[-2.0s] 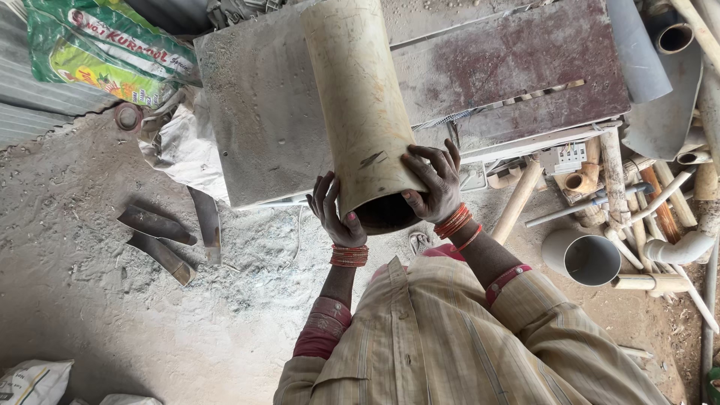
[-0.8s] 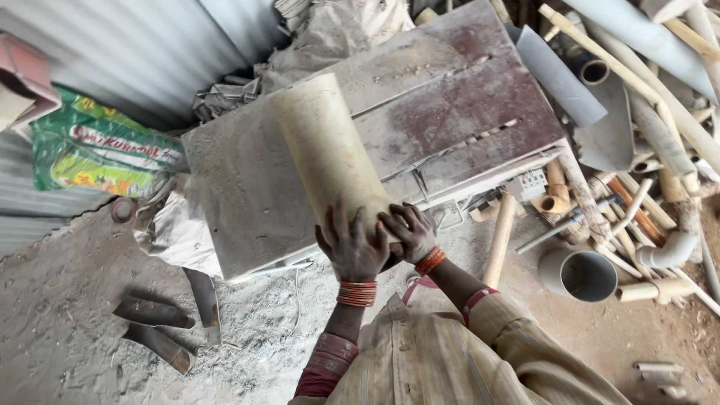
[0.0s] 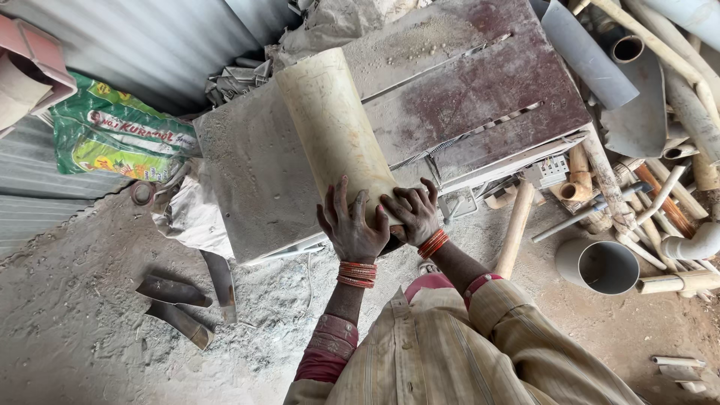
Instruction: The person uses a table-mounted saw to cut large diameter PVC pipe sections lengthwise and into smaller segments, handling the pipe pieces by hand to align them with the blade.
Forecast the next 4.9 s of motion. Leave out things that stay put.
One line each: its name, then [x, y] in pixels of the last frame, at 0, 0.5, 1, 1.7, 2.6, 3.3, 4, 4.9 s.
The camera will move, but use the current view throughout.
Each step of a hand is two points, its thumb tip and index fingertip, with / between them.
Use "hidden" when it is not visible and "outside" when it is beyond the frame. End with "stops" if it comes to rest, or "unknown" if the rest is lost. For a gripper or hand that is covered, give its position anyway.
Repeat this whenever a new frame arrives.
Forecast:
large cream PVC pipe section: [336, 139] [336, 135] [334, 130] [340, 130] [338, 127] [332, 114] [331, 102] [326, 94]
left hand: [381, 206]/[364, 192] [379, 203]/[364, 193] [377, 200]/[362, 189] [377, 192]/[363, 181] [374, 190]/[364, 174] [377, 182]/[365, 163] [368, 162]/[364, 147] [366, 164]/[361, 148]
right hand: [384, 228]/[383, 197] [384, 225]/[382, 195] [382, 222]/[379, 192] [382, 214]/[378, 186] [381, 213]/[376, 182] [377, 205]/[373, 173] [367, 185]/[367, 155] [366, 184]/[366, 153]

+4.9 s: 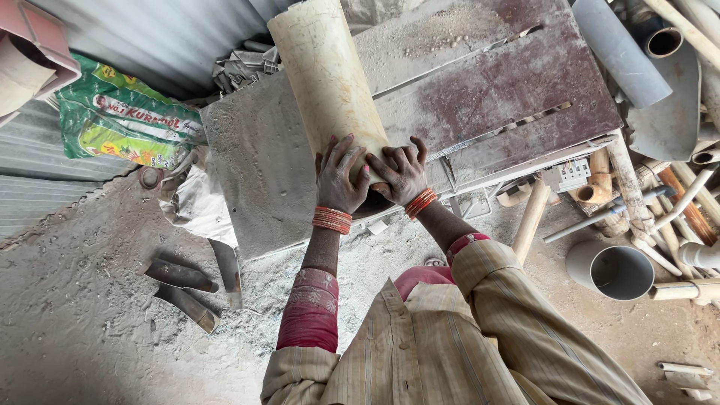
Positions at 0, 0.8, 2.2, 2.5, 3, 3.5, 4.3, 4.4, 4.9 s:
large cream PVC pipe section: [330, 92] [327, 86] [325, 78] [314, 88] [306, 82] [306, 93] [325, 69] [326, 66] [330, 81]
left hand: [368, 167]/[364, 150] [364, 161]/[360, 147] [354, 161]/[347, 147] [341, 166]/[335, 150] [340, 171]/[333, 155] [335, 169]/[328, 157] [355, 156]/[345, 138] [357, 154]/[348, 137] [362, 153]/[354, 137]
right hand: [367, 187]/[369, 155] [365, 183]/[365, 150] [354, 185]/[354, 154] [342, 194]/[343, 161] [343, 197]/[343, 163] [338, 197]/[335, 167] [353, 182]/[353, 152] [354, 181]/[353, 152] [367, 176]/[364, 147]

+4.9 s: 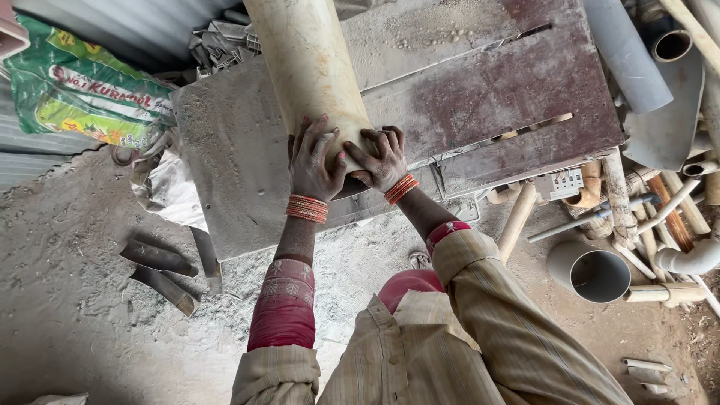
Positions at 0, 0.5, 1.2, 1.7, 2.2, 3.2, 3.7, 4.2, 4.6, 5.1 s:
large cream PVC pipe section: [309, 68] [308, 69] [313, 68] [313, 66] [310, 64] [311, 60] [315, 88] [383, 260] [419, 328] [448, 323]
left hand: [344, 151]/[336, 132] [336, 151]/[334, 135] [346, 147]/[344, 128] [347, 148]/[344, 126] [345, 142]/[340, 123] [345, 144]/[340, 123] [371, 187]/[347, 154] [387, 344]/[349, 303] [372, 402]/[383, 357] outside/[364, 386]
right hand: [349, 175]/[347, 143] [343, 180]/[342, 147] [352, 167]/[353, 132] [347, 167]/[349, 134] [344, 162]/[345, 132] [350, 164]/[349, 133] [371, 166]/[353, 155] [443, 316]/[420, 297] [579, 332]/[567, 293] [508, 271]/[496, 263]

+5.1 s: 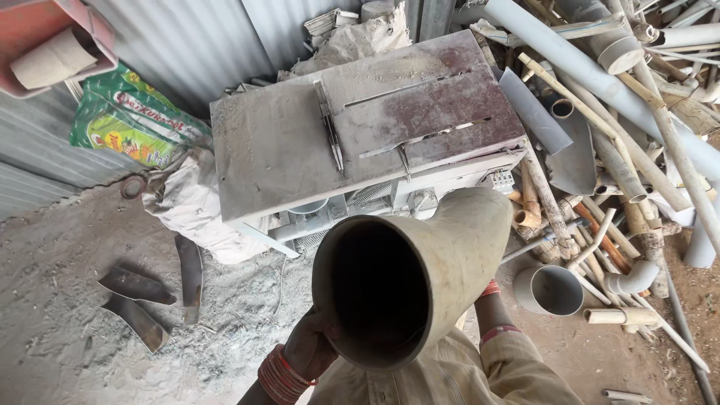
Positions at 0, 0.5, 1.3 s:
large cream PVC pipe section: [416, 268] [440, 237] [352, 181]
left hand: [333, 328]/[347, 297] [295, 244]/[316, 229] [317, 234]/[339, 216]
right hand: [463, 239]/[456, 248] [556, 245]/[535, 231] [397, 250]/[402, 184]

